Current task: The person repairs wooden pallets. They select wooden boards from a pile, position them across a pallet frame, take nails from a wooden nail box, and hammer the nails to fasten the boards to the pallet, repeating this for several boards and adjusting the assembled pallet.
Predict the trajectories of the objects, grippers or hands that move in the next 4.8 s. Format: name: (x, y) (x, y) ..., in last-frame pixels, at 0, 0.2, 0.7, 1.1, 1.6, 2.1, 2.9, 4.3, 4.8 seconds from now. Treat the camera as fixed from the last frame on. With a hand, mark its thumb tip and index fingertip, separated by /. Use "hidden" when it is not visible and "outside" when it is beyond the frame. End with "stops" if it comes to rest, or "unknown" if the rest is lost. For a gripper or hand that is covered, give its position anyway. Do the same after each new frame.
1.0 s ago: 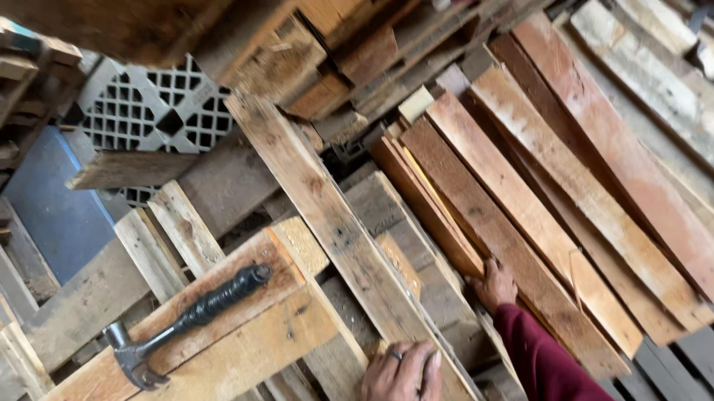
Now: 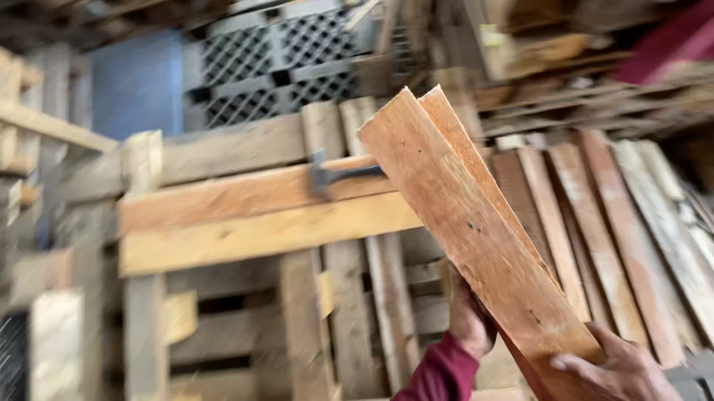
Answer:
reddish-brown wooden board: (480, 243) (360, 307) (326, 327) (309, 342) (308, 287) (303, 283) stops
light orange board with red knot: (493, 206) (326, 280) (329, 316) (332, 347) (332, 347) (332, 347) (321, 352) (309, 334) (307, 333)
left hand: (458, 262)/(478, 245) (330, 319)/(349, 295) (258, 393)/(224, 355) (315, 372)/(309, 313) (319, 325)/(314, 288) (325, 308)/(322, 273) (273, 385)/(271, 320) (274, 375)/(274, 337) outside/(276, 389)
right hand: (560, 341)/(571, 313) (445, 362)/(468, 331) (340, 313)/(343, 297) (508, 311)/(524, 298) (515, 263)/(508, 262) (490, 265)/(492, 257) (525, 329)/(527, 322) (502, 313)/(504, 305) (552, 353)/(549, 345)

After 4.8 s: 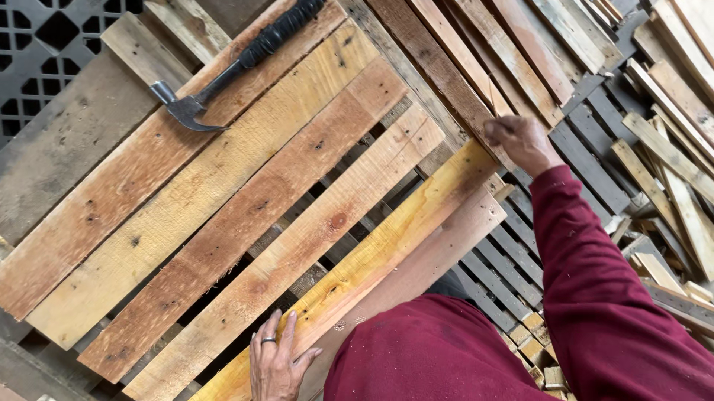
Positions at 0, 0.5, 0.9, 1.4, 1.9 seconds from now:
yellow wooden board: (346, 281) (332, 282) (325, 273) (327, 240) (316, 275)
left hand: (317, 350)/(289, 310) (300, 361)/(262, 333) (266, 344)/(223, 347) (190, 390)/outside outside
right hand: (486, 132)/(482, 127) (470, 156)/(468, 147) (469, 147)/(470, 135) unknown

